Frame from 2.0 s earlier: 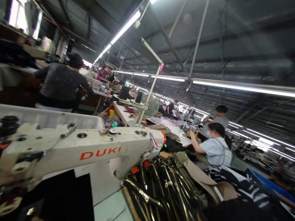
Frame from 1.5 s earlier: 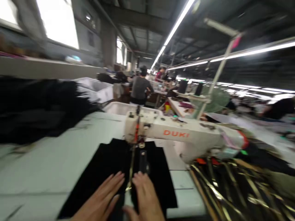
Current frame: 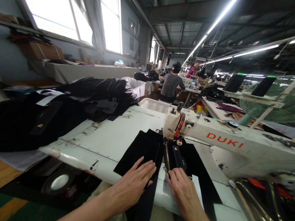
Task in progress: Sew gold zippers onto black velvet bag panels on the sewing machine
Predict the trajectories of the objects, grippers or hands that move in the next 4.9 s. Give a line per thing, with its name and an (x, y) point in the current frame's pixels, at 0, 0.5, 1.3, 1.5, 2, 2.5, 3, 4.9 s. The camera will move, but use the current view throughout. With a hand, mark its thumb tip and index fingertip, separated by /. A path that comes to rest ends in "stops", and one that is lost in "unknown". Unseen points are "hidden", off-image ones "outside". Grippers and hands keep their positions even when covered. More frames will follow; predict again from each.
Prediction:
left hand: (149, 181)/(159, 170) (148, 183)/(158, 172) (146, 185)/(159, 176) (138, 191)/(161, 179) (139, 185)/(158, 175) (137, 193)/(160, 179) (151, 189)/(163, 182) (153, 192)/(166, 181)
right hand: (175, 176)/(168, 176) (170, 189)/(165, 177) (167, 188)/(160, 179) (168, 188)/(163, 173) (172, 170)/(169, 175) (169, 184)/(163, 181) (166, 187)/(167, 174) (167, 183)/(162, 182)

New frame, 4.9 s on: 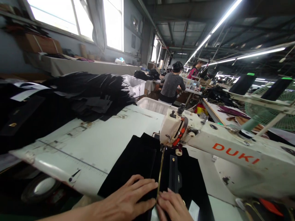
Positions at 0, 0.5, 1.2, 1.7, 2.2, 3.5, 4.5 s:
black velvet bag panel with gold zipper: (159, 179) (160, 168) (160, 157) (158, 152) (159, 153) (158, 148) (157, 144)

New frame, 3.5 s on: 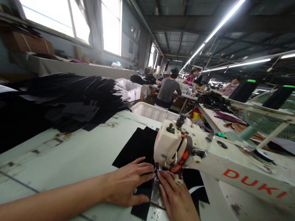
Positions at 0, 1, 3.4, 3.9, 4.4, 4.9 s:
black velvet bag panel with gold zipper: (153, 167) (151, 161) (84, 216) outside outside (90, 219)
left hand: (147, 203)/(160, 177) (149, 201)/(159, 175) outside/(23, 188) outside/(22, 220) outside outside/(48, 220)
right hand: (163, 186)/(158, 173) (166, 183)/(166, 177) unknown

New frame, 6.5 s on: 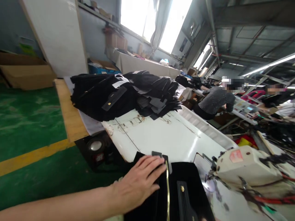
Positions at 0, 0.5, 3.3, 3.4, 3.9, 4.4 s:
black velvet bag panel with gold zipper: (167, 193) outside outside outside outside outside
left hand: (155, 189)/(165, 170) outside/(189, 217) outside outside outside outside

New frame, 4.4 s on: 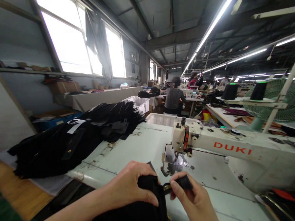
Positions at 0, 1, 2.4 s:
black velvet bag panel with gold zipper: (147, 207) (133, 204) (146, 194)
left hand: (161, 209)/(160, 189) (154, 184)/(151, 182) unknown
right hand: (172, 181)/(170, 186) (151, 193)/(157, 194) (156, 202)/(163, 195)

